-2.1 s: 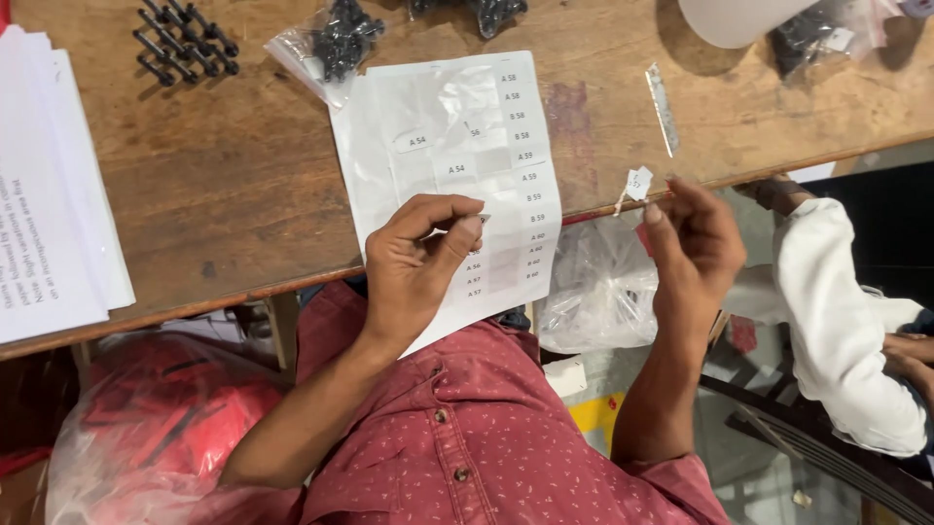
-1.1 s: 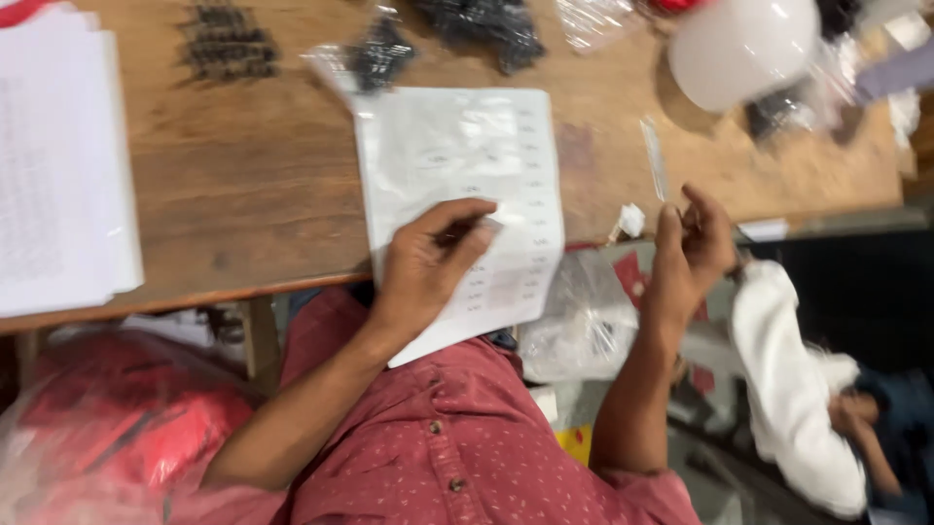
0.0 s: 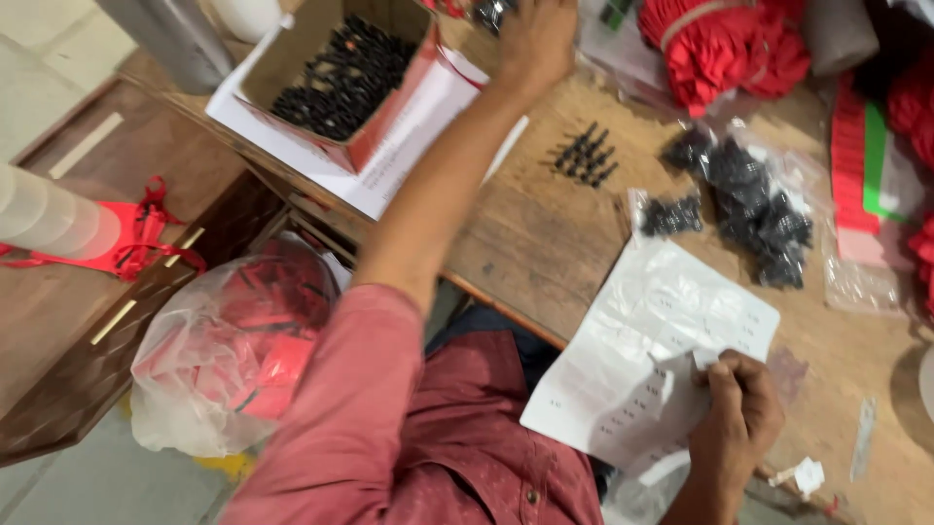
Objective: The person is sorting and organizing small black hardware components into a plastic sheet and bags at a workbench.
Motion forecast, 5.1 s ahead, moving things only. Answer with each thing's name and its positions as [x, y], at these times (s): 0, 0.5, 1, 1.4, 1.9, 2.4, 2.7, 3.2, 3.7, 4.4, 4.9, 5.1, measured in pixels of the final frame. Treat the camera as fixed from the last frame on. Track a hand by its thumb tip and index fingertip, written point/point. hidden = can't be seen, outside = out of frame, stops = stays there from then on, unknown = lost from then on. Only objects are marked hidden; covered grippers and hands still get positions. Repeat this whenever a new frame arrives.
small zip bag of black hardware: hidden outside [655, 260] [686, 277] [701, 310] [693, 310] [689, 310] [681, 310] [711, 317] [707, 312] stops
small white label: [705, 359] [719, 359] [714, 353] [722, 343] [751, 364] [757, 363] [760, 362] [767, 361] [754, 352] [723, 324] [717, 307] hidden
left hand: [575, 37]/[572, 18] outside [666, 233]/[681, 230] [700, 302]/[698, 251] [661, 332]/[734, 257] [712, 317]/[757, 292] [714, 321]/[748, 315] [691, 335]/[694, 263] [726, 299]/[737, 292] [712, 297]/[711, 246] [706, 290]/[703, 238] [705, 289]/[697, 236]
right hand: [724, 367]/[717, 366] [738, 365]/[735, 374] [729, 363]/[727, 363] [741, 356]/[735, 352] [767, 365]/[769, 358] unknown

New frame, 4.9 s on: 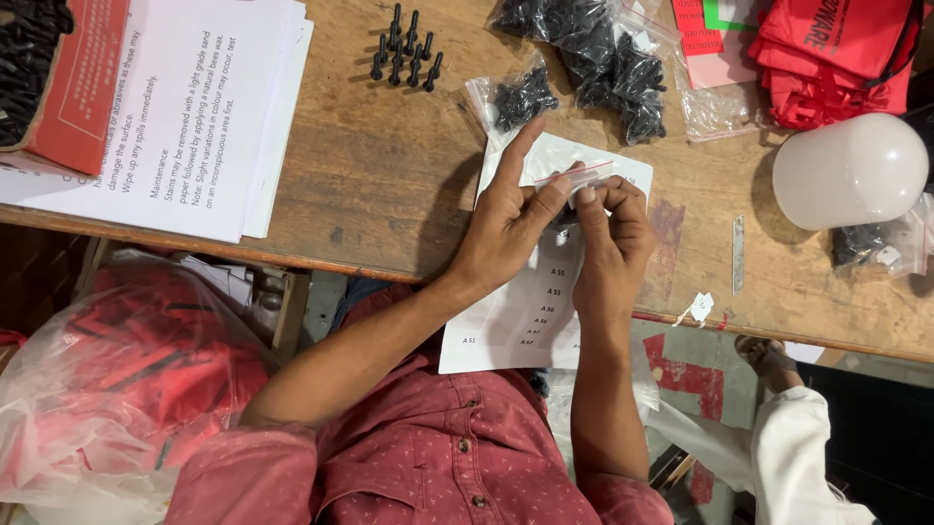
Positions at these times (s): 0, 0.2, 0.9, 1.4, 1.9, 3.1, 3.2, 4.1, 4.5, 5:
small zip bag of black hardware: [566, 200] [564, 202] [569, 217] stops
left hand: [559, 184]/[540, 118] [557, 183]/[535, 117] [558, 184]/[537, 117] [554, 181]/[529, 115] [556, 184]/[531, 116] [576, 191]/[540, 112] [572, 194]/[535, 116] [566, 196]/[538, 122] [577, 208]/[550, 126] [566, 211]/[545, 134]
right hand: [587, 196]/[582, 200] [584, 194]/[617, 198] [604, 182]/[581, 179] [571, 206]/[582, 169] [570, 204]/[583, 177] [575, 207]/[583, 162] [572, 210]/[577, 169] [572, 207]/[575, 167] [588, 201]/[596, 183] [579, 199]/[584, 195]

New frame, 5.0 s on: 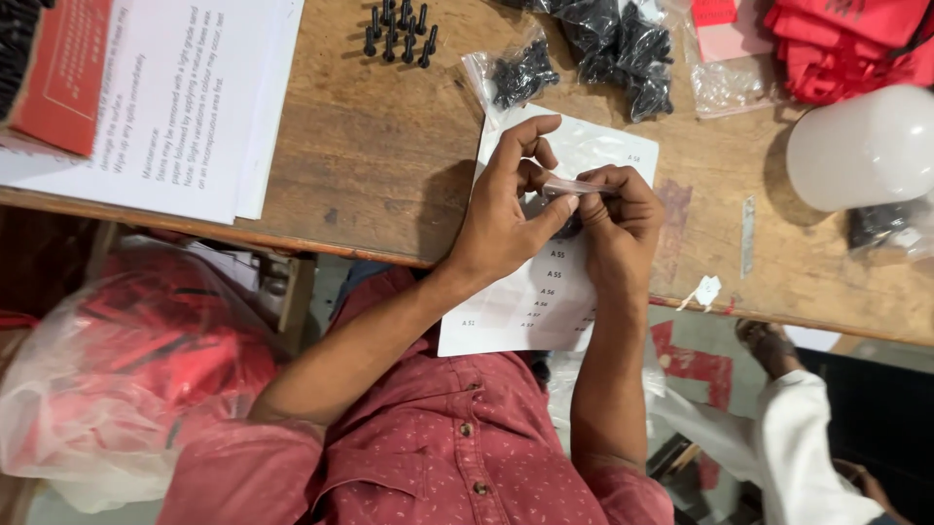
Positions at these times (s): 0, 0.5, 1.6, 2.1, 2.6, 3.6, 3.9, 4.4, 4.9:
white sheet of printed labels: [549, 245] [549, 245] [537, 227] [539, 252] [543, 244] [506, 283] stops
small zip bag of black hardware: [569, 209] [588, 53] hidden hidden hidden hidden hidden hidden hidden
left hand: [572, 201]/[550, 122] [576, 206]/[565, 159] [483, 308]/[480, 303] [481, 320]/[481, 315] [496, 310]/[472, 306] [547, 287]/[562, 262] [549, 282]/[557, 265] [539, 287]/[559, 266] [581, 308]/[578, 266]
right hand: [586, 189]/[591, 185] [628, 55]/[633, 53] [690, 249]/[702, 239] [673, 265]/[679, 252] [627, 253]/[641, 230] [572, 297]/[577, 262] [570, 296]/[574, 271] [569, 300]/[572, 294] [591, 298]/[600, 272]

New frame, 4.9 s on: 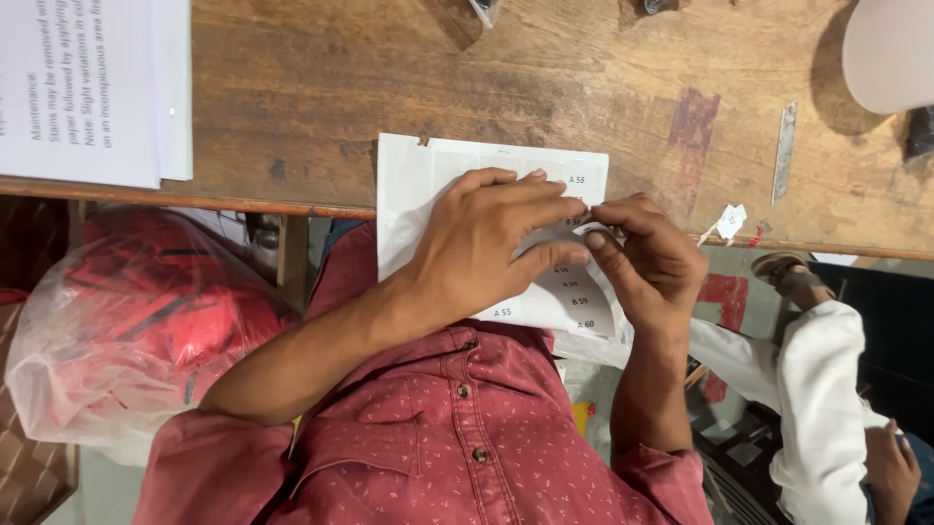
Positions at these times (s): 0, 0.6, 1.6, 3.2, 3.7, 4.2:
small white label: [587, 220] [584, 216] [554, 178] [585, 141] [570, 127] [573, 140]
left hand: [578, 258]/[575, 207] [580, 226]/[572, 216] [549, 187]/[552, 175] outside unknown
right hand: [592, 240]/[602, 210] [589, 230]/[597, 215] [740, 230]/[753, 220] [600, 136]/[592, 139] [585, 127]/[579, 117] [586, 140]/[579, 132]

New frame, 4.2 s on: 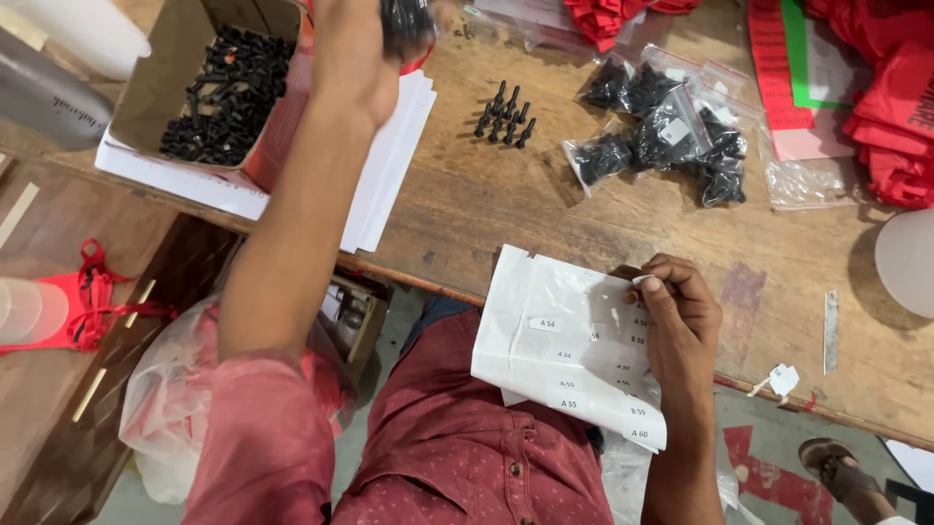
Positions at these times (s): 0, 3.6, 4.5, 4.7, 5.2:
small zip bag of black hardware: [407, 26] hidden [554, 258] [561, 261] [564, 273]
right hand: [651, 282]/[646, 276] [636, 296]/[622, 282] [648, 290]/[636, 276] [649, 289]/[637, 278] [639, 292]/[625, 281]

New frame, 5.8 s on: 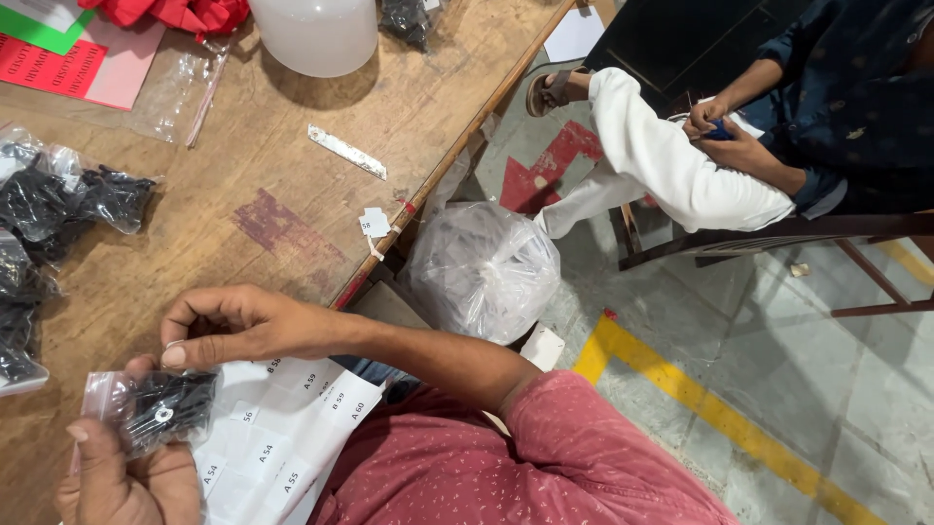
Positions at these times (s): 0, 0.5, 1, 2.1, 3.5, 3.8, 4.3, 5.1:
small zip bag of black hardware: [155, 410] [158, 404] [158, 405] [171, 394] [196, 381] [205, 372] [199, 383] [125, 247]
left hand: [75, 435]/[127, 392] [80, 429]/[128, 390] [82, 425]/[126, 393] [97, 406]/[188, 376] [166, 384]/[177, 337] [178, 376]/[186, 335] [182, 379]/[70, 363] [199, 406]/[84, 359]
right hand: [183, 358]/[181, 359] [185, 359]/[182, 357] [184, 358]/[182, 356] [170, 373]/[171, 366] [182, 352]/[158, 340] [188, 344]/[163, 342] [183, 361]/[159, 352] [118, 219]/[120, 213]

